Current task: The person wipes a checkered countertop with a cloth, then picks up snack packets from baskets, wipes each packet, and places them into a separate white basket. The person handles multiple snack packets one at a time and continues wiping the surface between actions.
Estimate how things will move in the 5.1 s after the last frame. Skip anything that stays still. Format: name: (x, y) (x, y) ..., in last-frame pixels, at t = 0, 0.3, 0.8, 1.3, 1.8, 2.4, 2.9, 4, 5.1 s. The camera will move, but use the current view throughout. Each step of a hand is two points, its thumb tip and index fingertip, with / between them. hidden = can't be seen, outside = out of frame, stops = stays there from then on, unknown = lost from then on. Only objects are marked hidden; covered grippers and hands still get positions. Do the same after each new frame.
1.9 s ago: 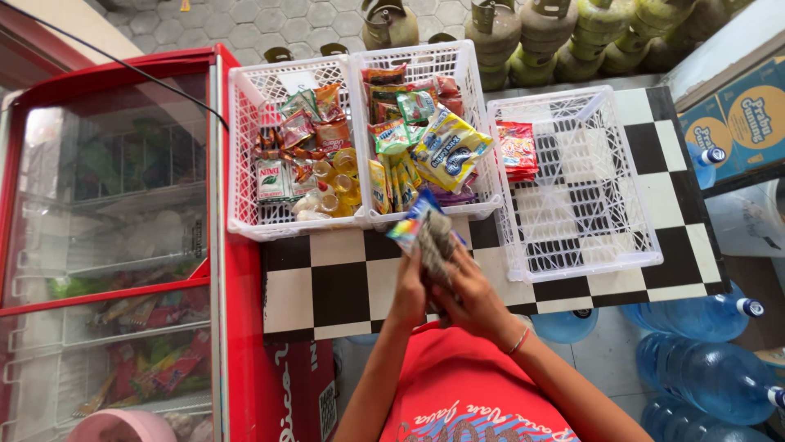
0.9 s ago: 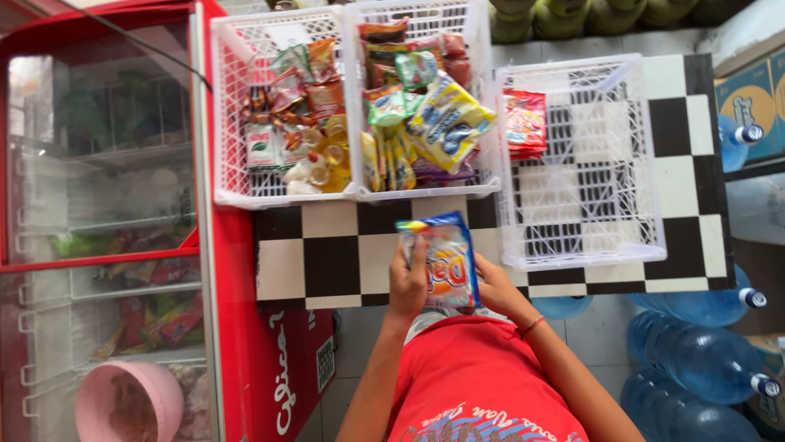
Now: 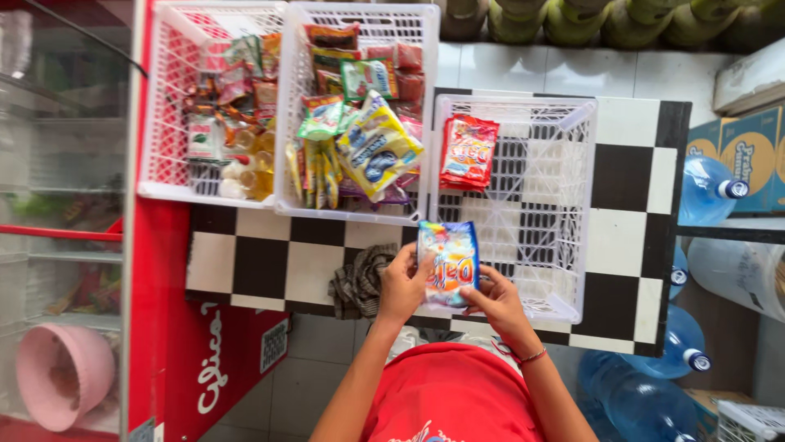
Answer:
blue Daia packet: (448, 263) (489, 225) (514, 159) (504, 163) (513, 159) stops
strip of purple So Klin sachets: (383, 194) (383, 194) (383, 194) (383, 194) (383, 194) (376, 182) (371, 173) (373, 208) (332, 274)
yellow and blue pouch: (377, 146) (377, 146) (377, 146) (377, 146) (377, 146) (377, 146) (385, 107) (396, 94) (396, 94)
left hand: (434, 258)/(427, 246) (474, 236)/(465, 208) (495, 215)/(502, 185) (489, 222)/(495, 192) (435, 265)/(433, 250) (330, 299)/(334, 286) (282, 288)/(289, 276) (297, 247)/(317, 238) (271, 261)/(277, 250)
right hand: (468, 289)/(467, 269) (505, 248)/(504, 234) (513, 192)/(525, 170) (497, 200)/(510, 173) (418, 188)/(419, 184) (356, 186)/(361, 184) (372, 175)/(390, 161) (403, 221)/(407, 217) (375, 275)/(375, 254)

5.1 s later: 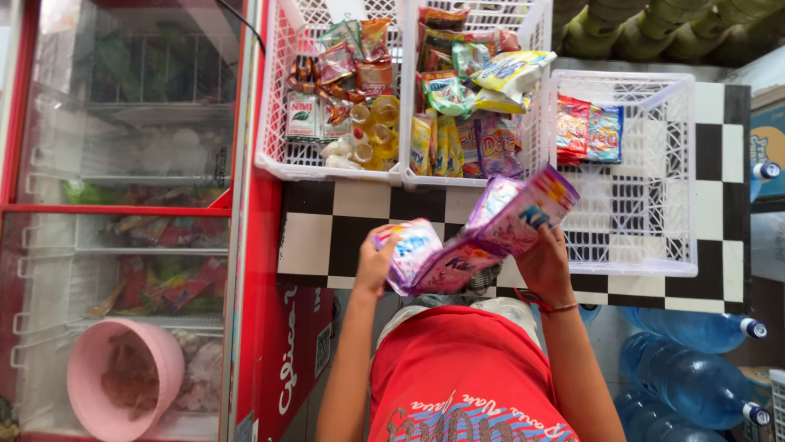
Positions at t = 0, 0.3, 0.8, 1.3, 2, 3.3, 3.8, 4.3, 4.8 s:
grey checked cloth: (478, 282) (478, 282) (478, 282) (478, 282) (486, 259) (558, 244) (591, 227) (609, 232) (653, 325)
strip of purple So Klin sachets: (478, 239) (461, 216) (449, 234) (445, 231) (411, 237) (459, 242) (473, 247) (467, 240) (455, 257)
white plastic basket: (619, 174) (619, 174) (619, 174) (619, 174) (619, 174) (619, 174) (619, 174) (627, 151) (670, 153)
left hand: (396, 237)/(395, 229) (381, 216)/(370, 208) (379, 213)/(367, 213) (464, 251)/(474, 248) (435, 266)/(441, 264) (531, 231)/(529, 227) (566, 250)/(529, 222) (535, 268)/(516, 246) (546, 294)/(546, 280)
right hand: (539, 231)/(536, 211) (493, 239)/(482, 236) (512, 241)/(504, 232) (548, 196)/(532, 195) (493, 278)/(483, 260) (565, 266)/(556, 237) (592, 237)/(583, 233) (615, 241)/(614, 236) (670, 331)/(661, 309)

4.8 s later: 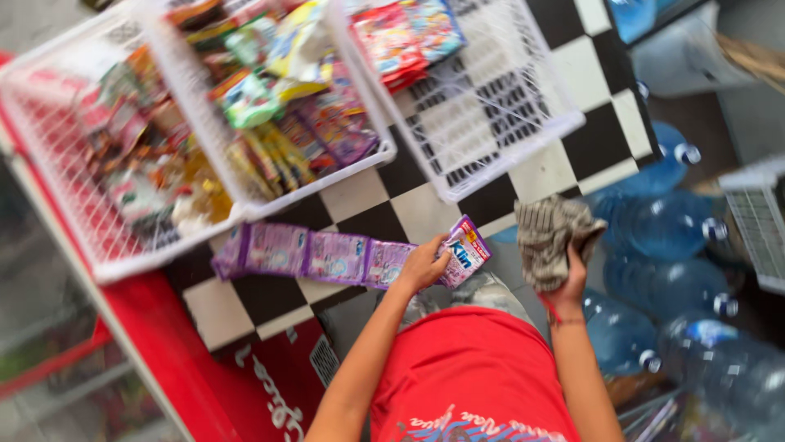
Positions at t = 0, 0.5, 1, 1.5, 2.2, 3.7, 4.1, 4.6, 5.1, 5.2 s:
grey checked cloth: (554, 239) (600, 252) (692, 218) (691, 239) (710, 212) (468, 177) (414, 208) (426, 177) (431, 178) (415, 188)
strip of purple So Klin sachets: (350, 259) (389, 233) (510, 213) (553, 202) (546, 207) (342, 258) (343, 259) (349, 257) stops
left hand: (450, 253)/(448, 236) (508, 206)/(506, 184) (609, 179)/(603, 163) (655, 184)/(643, 161) (473, 274)/(464, 268) (407, 246)/(406, 223) (418, 231)/(410, 205) (419, 228)/(400, 201) stops
right hand: (569, 241)/(557, 219) (598, 260)/(605, 247) (673, 235)/(684, 218) (671, 234)/(675, 213) (655, 179)/(647, 167) (478, 181)/(493, 156) (429, 227)/(421, 196) (429, 195)/(426, 170) (430, 209)/(428, 182) (421, 217)/(412, 193)

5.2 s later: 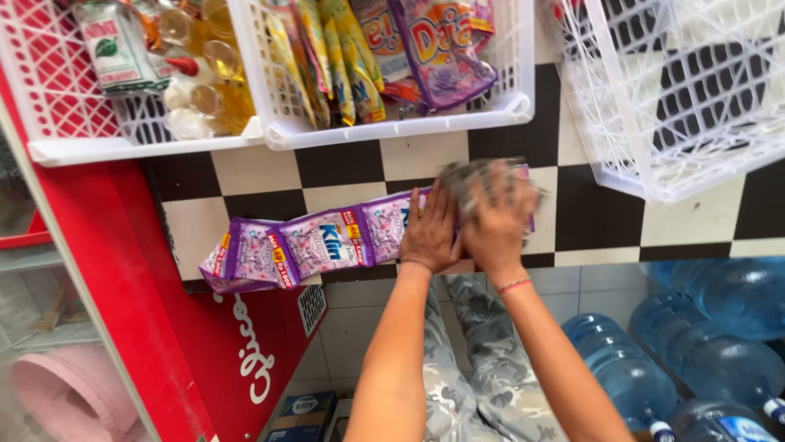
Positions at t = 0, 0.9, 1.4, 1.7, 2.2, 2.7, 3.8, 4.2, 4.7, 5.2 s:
grey checked cloth: (488, 188) (577, 209) (470, 201) (490, 201) (450, 220) (504, 200) (451, 219) (500, 202) (537, 205) (473, 195)
strip of purple So Klin sachets: (370, 233) (370, 237) (364, 236) (363, 243) (394, 236) stops
left hand: (466, 231)/(450, 187) (462, 230)/(448, 187) (457, 235)/(451, 189) (420, 240)/(416, 208) (427, 246)/(426, 210) (432, 248)/(421, 210) (435, 244)/(426, 203) (440, 248)/(421, 203) (441, 246)/(422, 203) (434, 249)/(420, 202)
right hand: (473, 217)/(475, 184) (549, 225)/(555, 197) (458, 224)/(454, 193) (477, 226)/(480, 196) (455, 247)/(448, 214) (469, 217)/(483, 186) (433, 241)/(442, 212) (469, 231)/(474, 195) (518, 218)/(531, 189) (440, 206)/(454, 178)

